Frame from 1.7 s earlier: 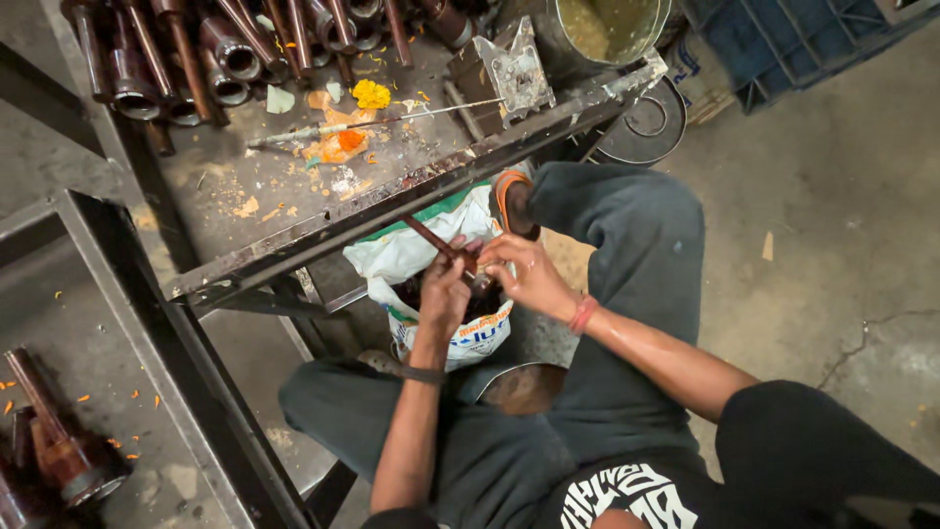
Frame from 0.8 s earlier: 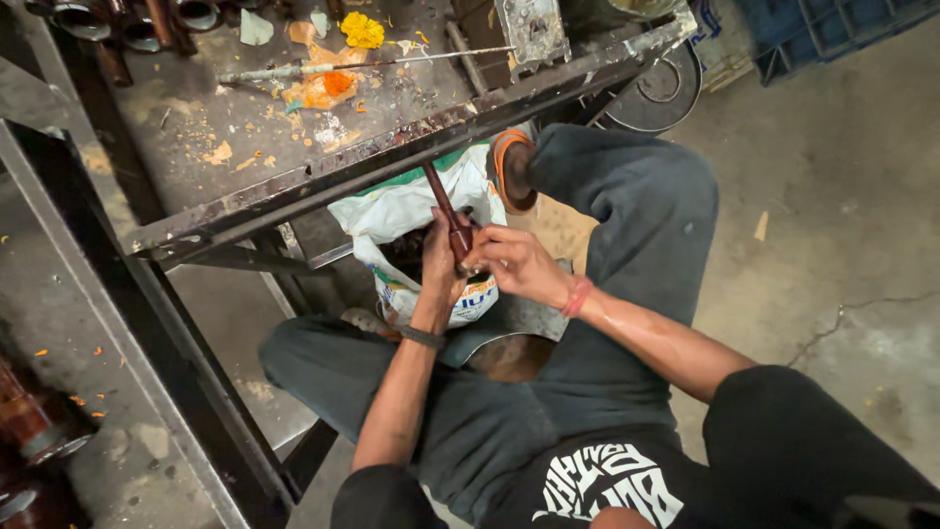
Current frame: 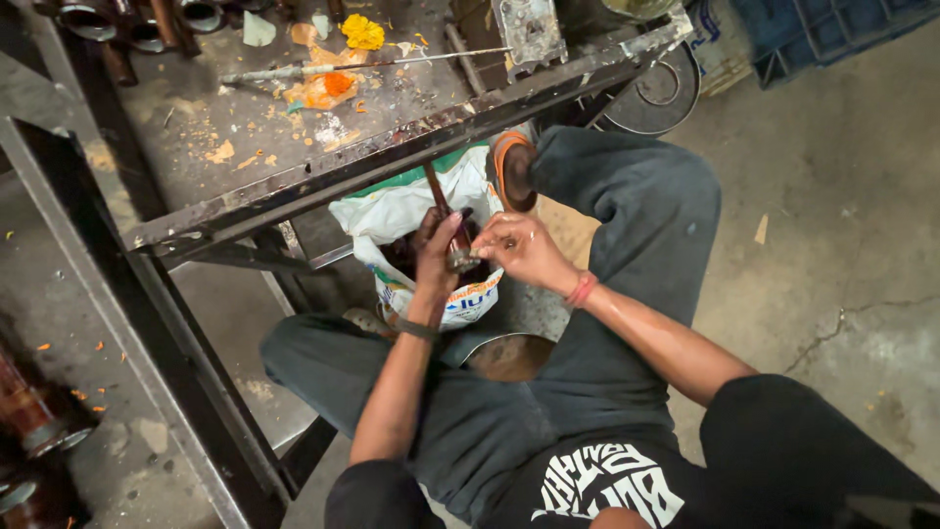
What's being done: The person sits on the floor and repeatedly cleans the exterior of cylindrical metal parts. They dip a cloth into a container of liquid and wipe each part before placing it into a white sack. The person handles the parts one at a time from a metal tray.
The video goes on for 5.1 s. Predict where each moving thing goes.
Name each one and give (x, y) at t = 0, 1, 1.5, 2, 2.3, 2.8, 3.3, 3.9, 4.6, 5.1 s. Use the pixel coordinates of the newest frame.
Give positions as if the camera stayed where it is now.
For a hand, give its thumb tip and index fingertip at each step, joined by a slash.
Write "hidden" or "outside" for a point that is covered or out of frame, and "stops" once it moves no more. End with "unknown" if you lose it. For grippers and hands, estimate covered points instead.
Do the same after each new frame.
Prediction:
brown flared metal tube: hidden hidden hidden (153, 377) (159, 395) (169, 448) (464, 252) (426, 249) (439, 272) (444, 273)
small wet cloth scrap: (477, 253) (504, 232) (543, 247) (589, 281) (596, 286) (549, 283) (699, 44) (665, 2) outside outside
left hand: (458, 217)/(452, 214) (457, 206)/(461, 215) (468, 218)/(447, 219) (178, 384)/(148, 388) (224, 368)/(173, 396) (261, 425)/(234, 409) (490, 275)/(481, 264) (451, 261)/(445, 258) (459, 276)/(458, 275) (465, 283)/(460, 280)
right hand: (484, 251)/(477, 246) (507, 231)/(502, 226) (546, 246)/(545, 241) (589, 282)/(584, 276) (597, 289)/(592, 283) (547, 284)/(545, 279) (714, 52)/(719, 34) outside outside outside

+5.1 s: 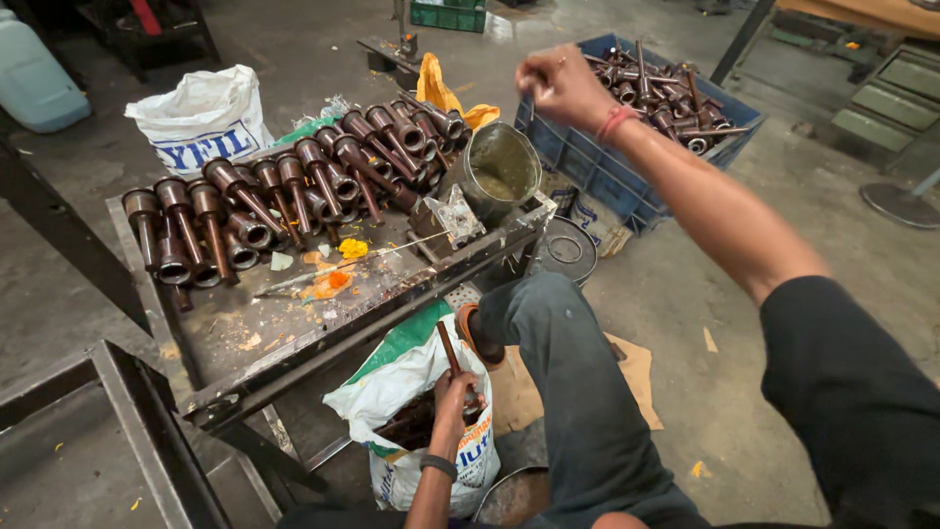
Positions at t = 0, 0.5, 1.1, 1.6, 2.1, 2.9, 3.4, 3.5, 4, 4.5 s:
brown flared metal tube: (455, 367) (459, 360) (437, 363) (436, 354) (438, 338) (444, 331) (437, 337) (433, 340) (432, 340) (433, 329)
small wet cloth scrap: (505, 132) (499, 120) (471, 345) hidden hidden (485, 325) (473, 325) (480, 313) (479, 323) (477, 333)
left hand: (474, 371)/(469, 373) (479, 366)/(478, 371) (425, 353)/(449, 349) (439, 343)/(449, 343) (456, 338)/(446, 327) (470, 339)/(449, 320) (450, 337)/(448, 328) (445, 337)/(444, 330) (462, 340)/(441, 328) (464, 340)/(439, 321)
right hand: (535, 81)/(526, 82) (505, 120)/(496, 113) (482, 345)/(475, 338) (484, 354)/(476, 348) (490, 337)/(486, 334) (491, 333)/(488, 335) (483, 323)/(480, 326) (484, 315)/(478, 315) (486, 340)/(480, 334) (481, 337)/(479, 339)

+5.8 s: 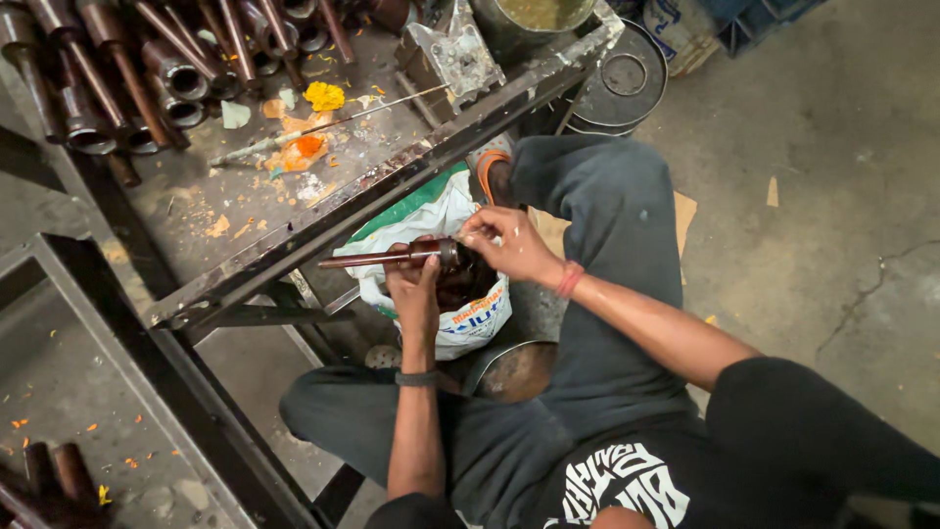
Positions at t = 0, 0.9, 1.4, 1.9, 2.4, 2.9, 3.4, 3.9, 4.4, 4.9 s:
brown flared metal tube: (395, 257) (395, 266) (379, 284) (389, 284) (389, 287) (378, 284) (398, 273) (406, 262) (408, 261) (427, 265)
small wet cloth scrap: (464, 238) (460, 251) (457, 259) hidden hidden hidden (463, 260) (458, 264) (467, 260) (477, 256)
left hand: (435, 261)/(410, 246) (445, 256)/(416, 250) (421, 261)/(401, 270) (438, 259)/(414, 268) (442, 262)/(421, 268) (434, 253)/(410, 262) (434, 256)/(419, 246) (427, 249)/(423, 244) (434, 249)/(424, 251) (456, 241)/(456, 245)
right hand: (467, 241)/(468, 234) (465, 273)/(461, 264) (463, 256)/(452, 254) (461, 274)/(459, 271) (466, 276)/(464, 270) (468, 285)/(455, 273) (465, 255)/(461, 253) (462, 264)/(459, 262) (473, 266)/(466, 263) (483, 253)/(478, 253)

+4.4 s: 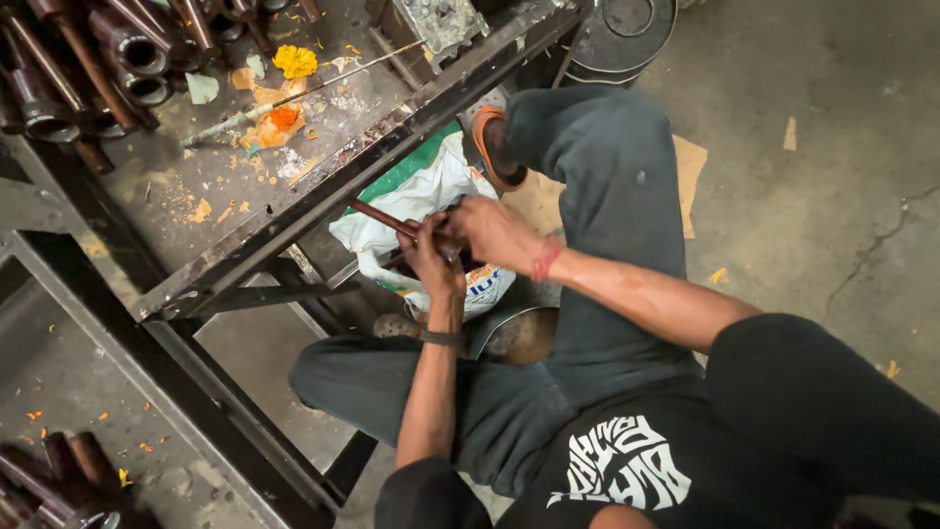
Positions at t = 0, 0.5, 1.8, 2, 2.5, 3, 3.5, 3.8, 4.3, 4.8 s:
brown flared metal tube: (407, 229) (427, 232) (424, 220) stops
brown flared metal tube: hidden hidden hidden hidden (484, 238) (455, 290) (435, 295) (429, 290) (435, 282) (433, 281)
small wet cloth scrap: (460, 232) (469, 227) (521, 246) (507, 246) (547, 183) outside hidden hidden hidden outside
left hand: (426, 221)/(416, 224) (450, 210)/(451, 213) (120, 507)/outside (66, 456)/(52, 465) (519, 232)/(504, 240) (408, 245)/(422, 260) (422, 255)/(436, 274) (429, 252)/(438, 271) (443, 251)/(454, 275) (437, 252)/(447, 269)
right hand: (467, 237)/(459, 235) (476, 223)/(471, 223) (530, 243)/(522, 238) (515, 247)/(504, 244) (561, 188)/(553, 176) outside outside outside outside outside

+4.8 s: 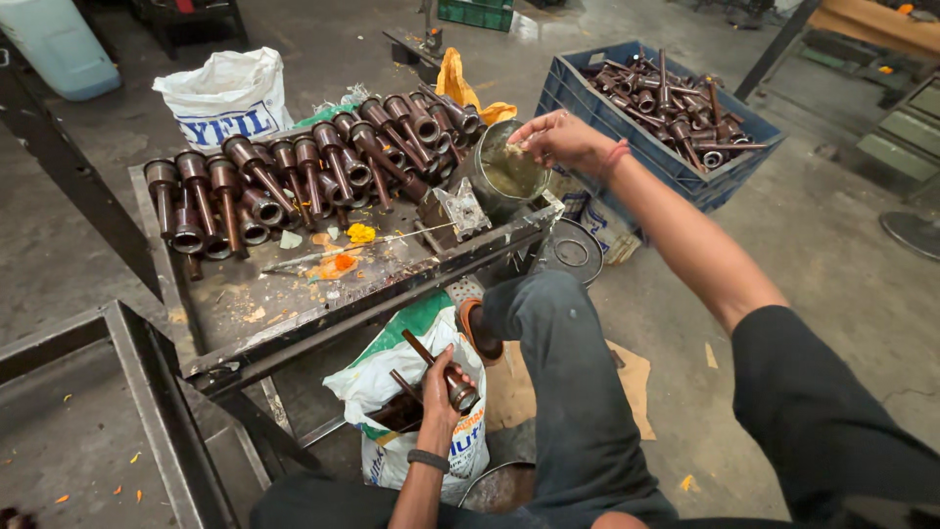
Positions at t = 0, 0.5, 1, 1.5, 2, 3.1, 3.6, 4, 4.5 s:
brown flared metal tube: (441, 369) (440, 372) (437, 367) (441, 361) (422, 368) (422, 345) (417, 339) (423, 332) (432, 330)
small wet cloth scrap: (515, 148) (521, 177) (514, 161) (519, 192) (474, 319) hidden (468, 339) stops
left hand: (448, 345)/(453, 359) (449, 348)/(454, 369) (446, 343)/(448, 355) (450, 339)/(455, 357) (420, 348)/(428, 360) (435, 331)/(432, 331) (443, 335)/(429, 321) (456, 347)/(442, 323) (452, 340)/(443, 321)
right hand: (521, 149)/(510, 146) (522, 181)/(516, 173) (523, 166)/(521, 163) (520, 192)/(515, 190) (479, 319)/(472, 317) (468, 345)/(468, 344) (469, 343)/(468, 344) (467, 345)/(467, 349) (474, 341)/(473, 343)

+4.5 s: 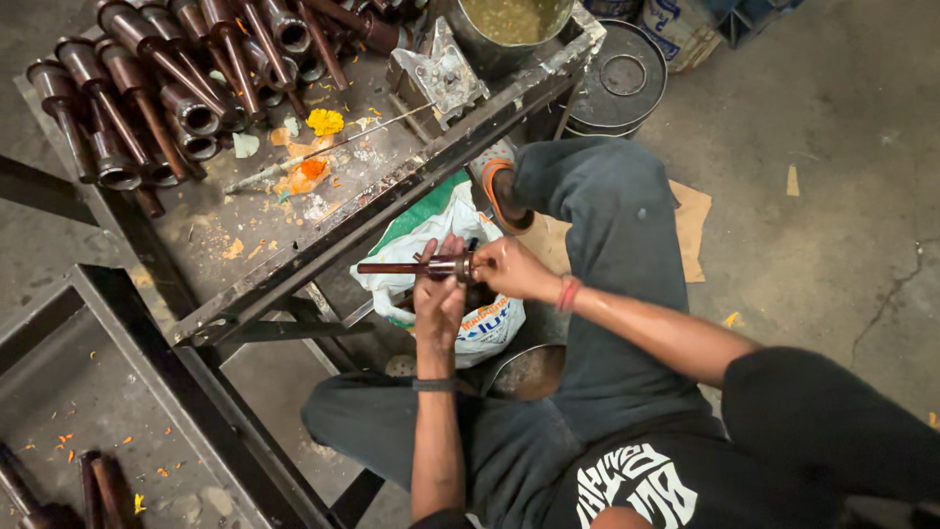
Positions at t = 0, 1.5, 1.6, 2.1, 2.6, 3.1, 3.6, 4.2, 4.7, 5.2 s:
brown flared metal tube: (420, 267) (404, 274) (401, 275) (408, 279) (410, 287) (407, 290) (411, 289) (421, 263) (414, 275) (411, 277)
small wet cloth scrap: (474, 266) (463, 254) (455, 262) hidden hidden hidden hidden (473, 254) (460, 282) (453, 301)
left hand: (445, 280)/(434, 251) (444, 272)/(423, 251) (452, 273)/(428, 251) (460, 273)/(437, 254) (439, 270)/(436, 274) (438, 275)/(426, 277) (439, 273)/(427, 276) (454, 274)/(436, 256) (437, 283)/(426, 276) (444, 276)/(430, 274)
right hand: (475, 274)/(473, 275) (461, 258)/(461, 252) (464, 266)/(461, 258) (471, 269)/(463, 266) (465, 281)/(461, 278) (460, 287)/(456, 284) (464, 278)/(462, 277) (475, 249)/(471, 247) (460, 281)/(458, 283) (457, 293)/(454, 293)

